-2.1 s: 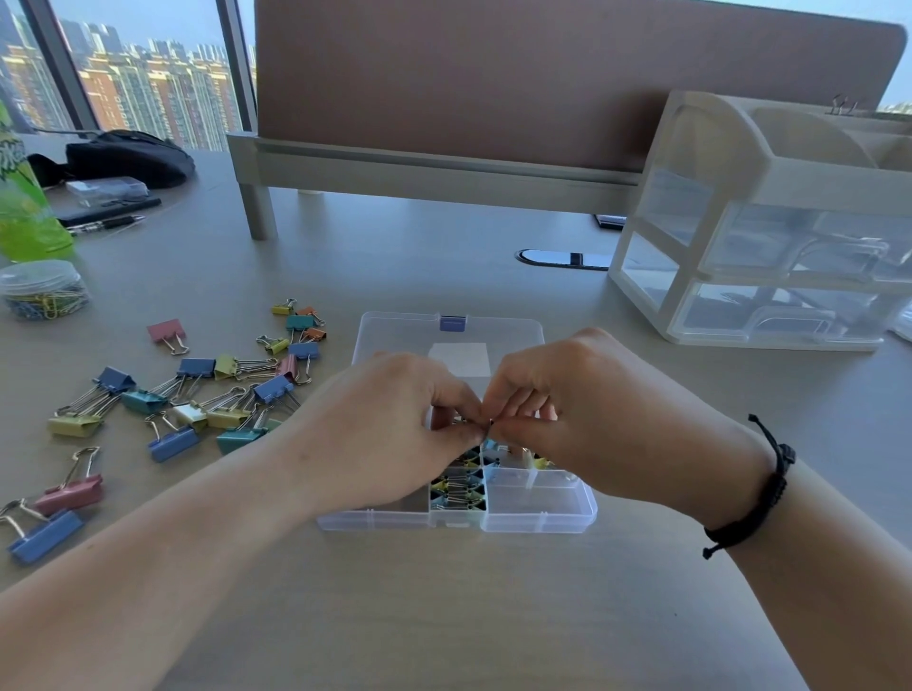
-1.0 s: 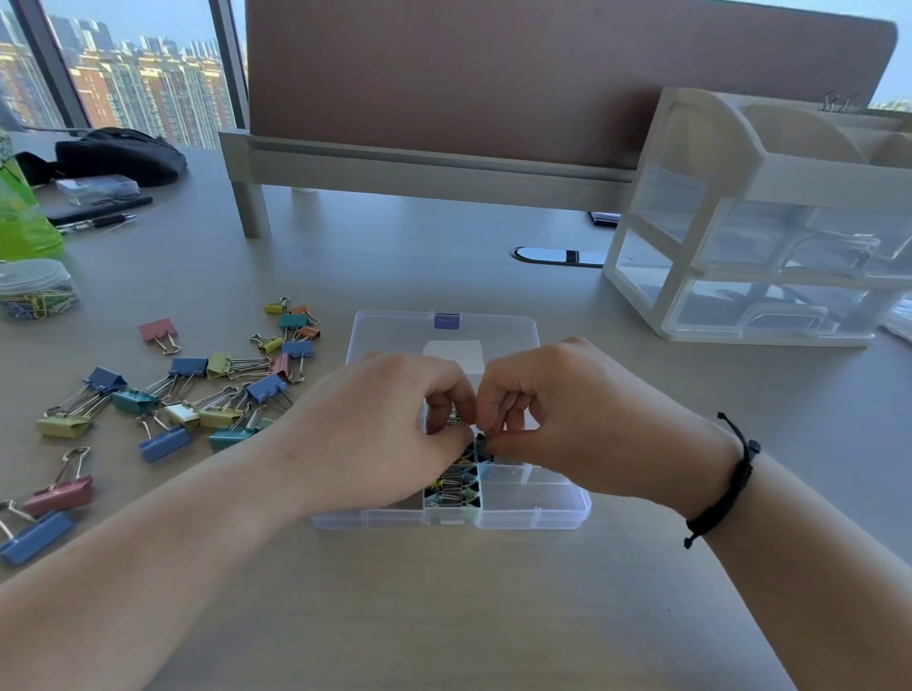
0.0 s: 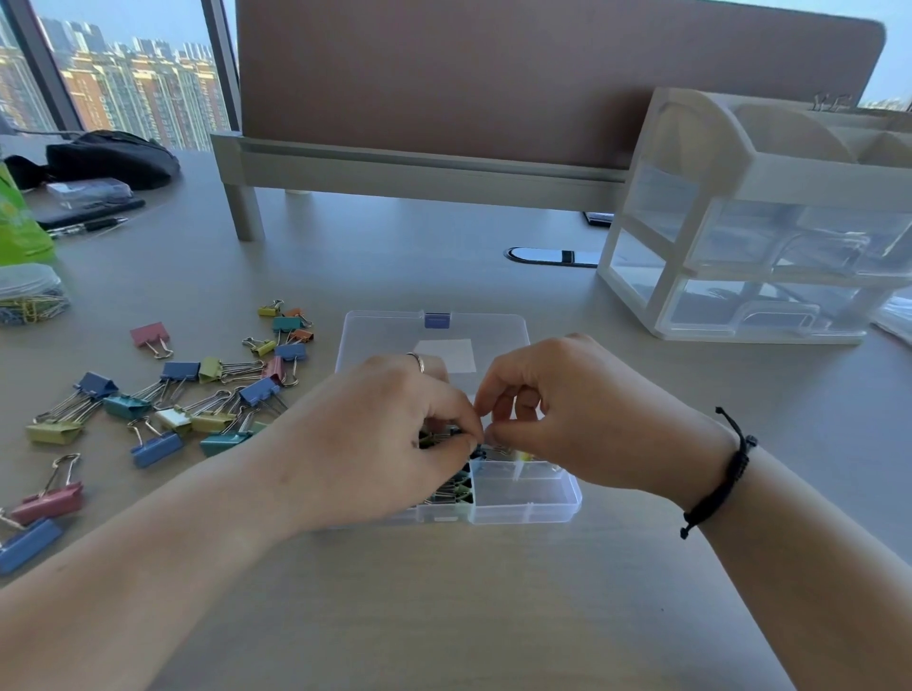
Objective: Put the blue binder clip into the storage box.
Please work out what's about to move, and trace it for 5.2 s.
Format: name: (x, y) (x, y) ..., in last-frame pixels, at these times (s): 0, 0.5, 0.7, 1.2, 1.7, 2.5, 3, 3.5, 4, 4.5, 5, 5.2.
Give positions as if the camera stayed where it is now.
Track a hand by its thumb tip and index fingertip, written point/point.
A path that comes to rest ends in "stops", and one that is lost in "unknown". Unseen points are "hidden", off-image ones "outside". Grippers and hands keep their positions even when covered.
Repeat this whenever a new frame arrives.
small blue binder clip: hidden hidden hidden hidden hidden (491, 406) (482, 438) (478, 438) (477, 446) (487, 451) stops
left hand: (477, 435)/(498, 437) (443, 436)/(467, 443) (437, 430)/(443, 445) (442, 404)/(480, 367) (468, 403)/(519, 260) (453, 428)/(498, 431) (462, 436)/(480, 430) (463, 437)/(473, 430) (469, 442)/(484, 429) (465, 441)/(470, 429) (478, 452)/(484, 430) (483, 459)/(482, 434)
right hand: (483, 429)/(472, 422) (460, 424)/(475, 411) (452, 416)/(459, 411) (430, 394)/(437, 399) (437, 384)/(456, 394) (502, 407)/(500, 392) (499, 437)/(483, 434) (497, 425)/(469, 430) (482, 431)/(457, 446) (492, 433)/(466, 439) (505, 442)/(482, 440) (490, 435)/(477, 428)

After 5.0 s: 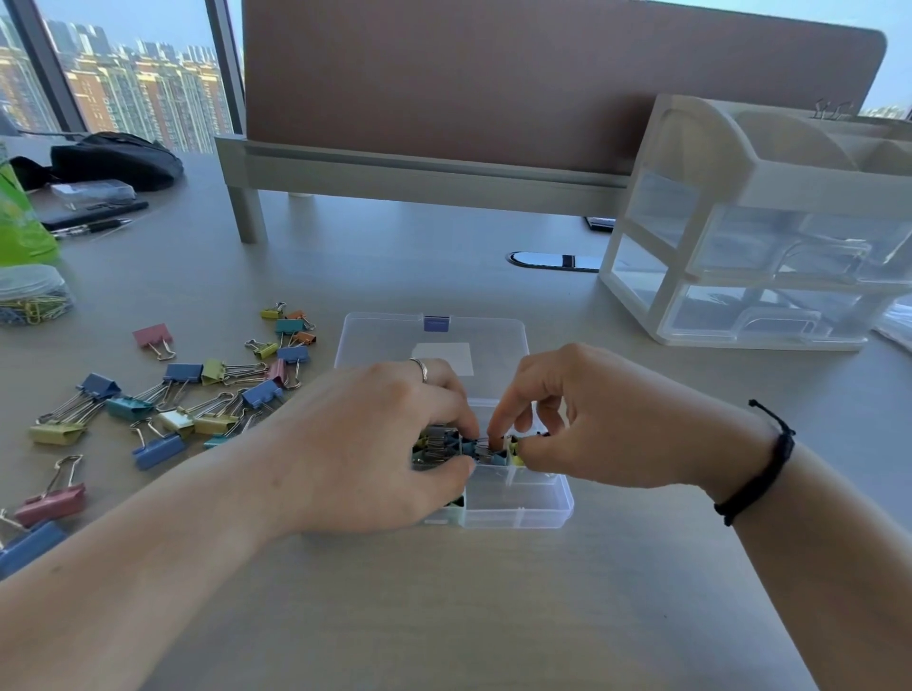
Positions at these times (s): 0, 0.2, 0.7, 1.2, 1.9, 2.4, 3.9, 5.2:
small blue binder clip: hidden hidden hidden hidden hidden (376, 385) (491, 402) (471, 434)
left hand: (481, 457)/(487, 435) (485, 463)/(484, 439) (502, 492)/(478, 431) (504, 485)/(478, 433) (508, 485)/(482, 435) (404, 373)/(430, 346) (490, 396)/(507, 372) (455, 419)/(483, 418)
right hand: (507, 447)/(485, 445) (493, 439)/(480, 432) (490, 427)/(484, 434) (476, 426)/(486, 438) (482, 428)/(501, 443) (490, 385)/(491, 400) (487, 417)/(493, 412) (502, 431)/(478, 441)

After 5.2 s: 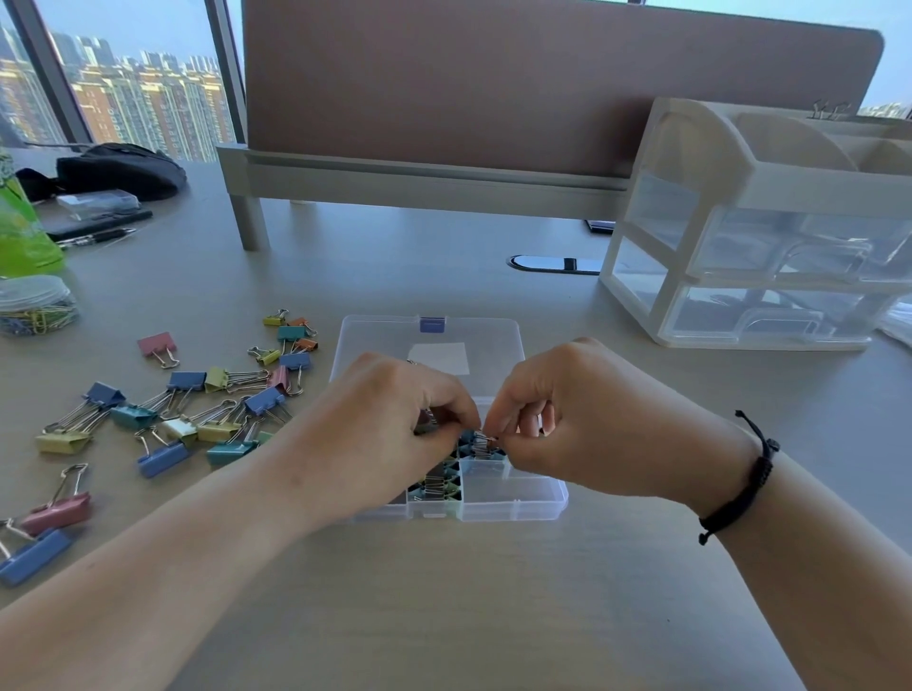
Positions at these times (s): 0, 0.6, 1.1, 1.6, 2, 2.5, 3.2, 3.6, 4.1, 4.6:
left hand: (457, 424)/(484, 423) (449, 426)/(477, 428) (451, 425)/(478, 426) (458, 428)/(483, 427) (455, 427)/(480, 428) (451, 431)/(476, 435) (459, 428)/(476, 428) (458, 426)/(486, 429) (468, 427)/(508, 397) (510, 473)/(500, 355)
right hand: (503, 435)/(479, 446) (495, 416)/(477, 415) (492, 419)/(488, 414) (506, 425)/(485, 424) (501, 428)/(483, 434) (493, 427)/(488, 424) (501, 430)/(491, 429) (495, 424)/(486, 429) (499, 440)/(489, 432) (491, 444)/(497, 423)

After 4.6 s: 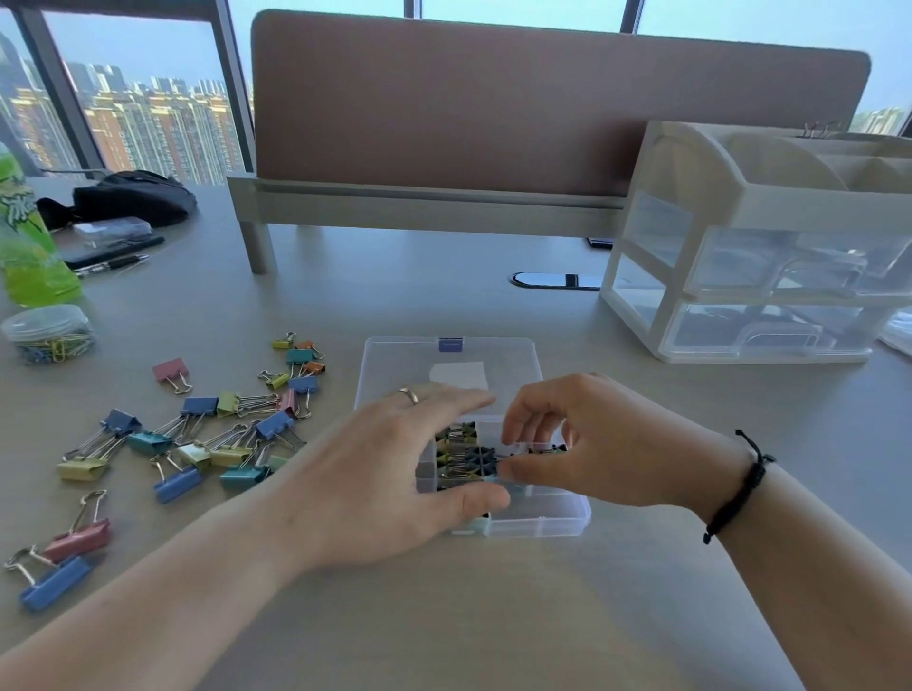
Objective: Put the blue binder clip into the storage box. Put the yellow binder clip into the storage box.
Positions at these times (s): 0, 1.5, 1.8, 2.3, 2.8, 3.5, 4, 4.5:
small yellow binder clip: (278, 380) hidden hidden hidden hidden hidden hidden (160, 356)
left hand: (513, 496)/(502, 379) (189, 350)/(195, 320) (172, 350)/(182, 325) (138, 354)/(173, 334) (158, 352)/(194, 337) (155, 350)/(194, 330) (151, 348)/(193, 333) (137, 319)/(182, 336)
right hand: (495, 466)/(500, 445) (213, 357)/(235, 347) (174, 290)/(207, 312) (275, 354)/(282, 355) (275, 371)/(275, 363) (253, 404)/(242, 391) (248, 403)/(234, 396) (250, 383)/(246, 378)

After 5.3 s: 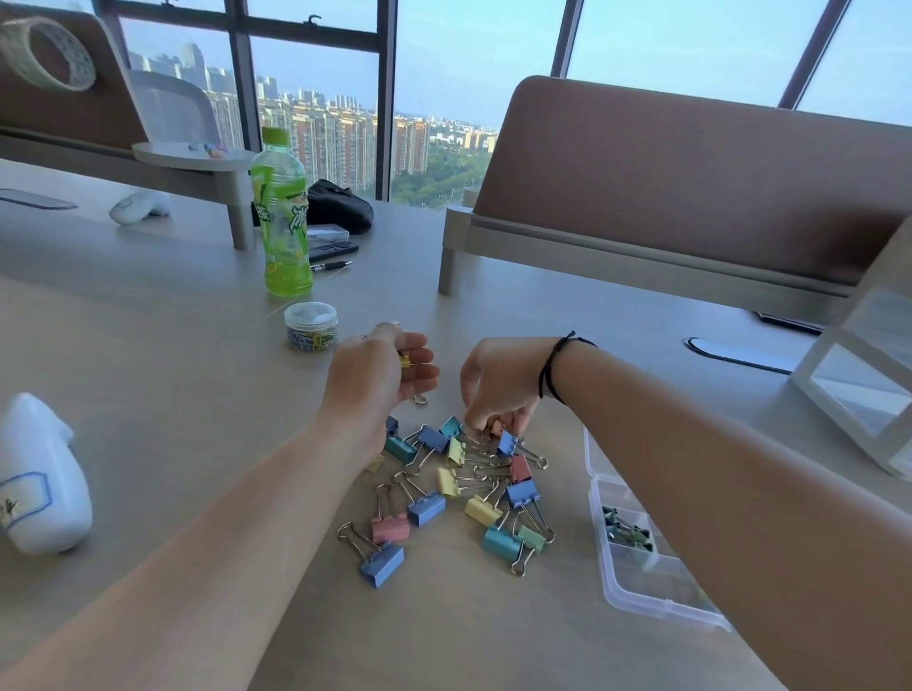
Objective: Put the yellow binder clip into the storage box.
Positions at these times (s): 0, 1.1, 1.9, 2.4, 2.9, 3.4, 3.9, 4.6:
light green binder clip: (532, 539) (532, 539) (532, 539) (532, 539) (524, 536) (527, 541) (698, 476) (677, 523)
small yellow binder clip: (405, 362) (407, 363) (415, 372) (435, 382) (468, 404) (465, 413) (449, 412) hidden
small yellow binder clip: hidden (390, 380) hidden hidden (444, 408) (447, 413) hidden hidden
small orange binder clip: (494, 426) hidden hidden (404, 399) (416, 419) (422, 421) hidden hidden
left hand: (392, 331)/(425, 345) (386, 329)/(425, 346) (411, 338)/(443, 362) (439, 366)/(465, 377) (471, 397)/(502, 406) (474, 398)/(509, 415) (492, 390)/(506, 417) (662, 490)/(647, 514)
right hand: (473, 429)/(473, 415) (485, 452)/(476, 426) (466, 422)/(470, 400) (532, 572)/(512, 531) (513, 552)/(507, 531) (522, 546)/(506, 526) (693, 481)/(695, 472) (684, 511)/(651, 508)

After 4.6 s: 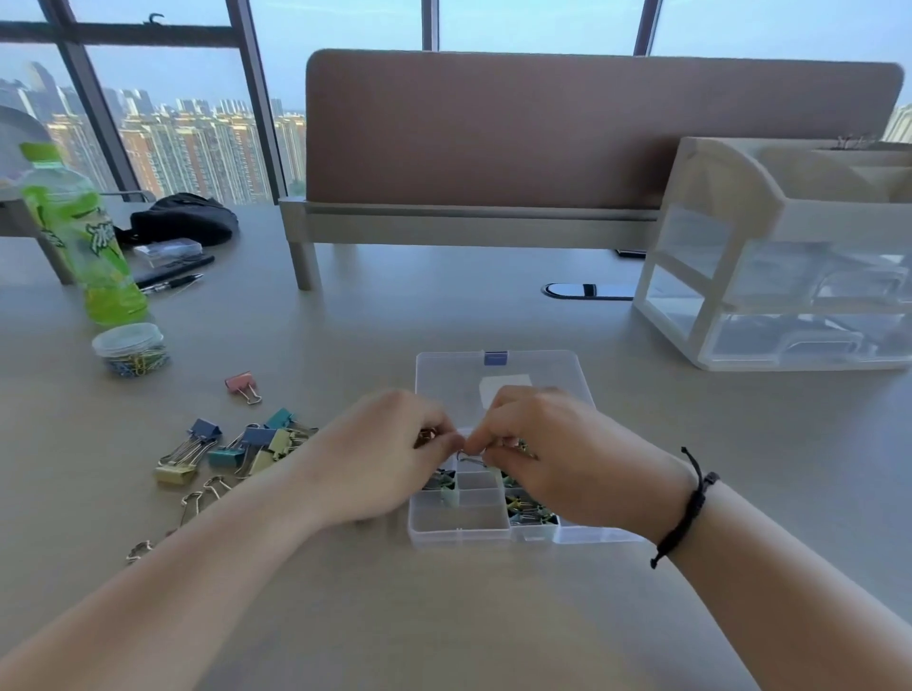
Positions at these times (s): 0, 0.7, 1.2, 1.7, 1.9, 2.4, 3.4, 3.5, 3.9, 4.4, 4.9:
small yellow binder clip: hidden hidden hidden hidden hidden hidden (449, 422) (453, 421) (456, 438) (470, 463) (475, 468)
left hand: (464, 432)/(459, 456) (469, 443)/(480, 440) (470, 449)/(477, 455) (472, 434)/(474, 449) (469, 439)/(472, 450) (461, 438)/(473, 448) (444, 406)/(466, 373) (450, 407)/(472, 370) (460, 413)/(489, 390) (471, 425)/(473, 439) (474, 457)/(474, 457)
right hand: (480, 446)/(456, 450) (478, 441)/(465, 440) (486, 440)/(469, 433) (485, 444)/(467, 452) (481, 452)/(459, 460) (474, 462)/(469, 455) (460, 418)/(456, 399) (459, 426)/(452, 404) (464, 434)/(468, 432) (481, 458)/(490, 464) (472, 460)/(486, 469)

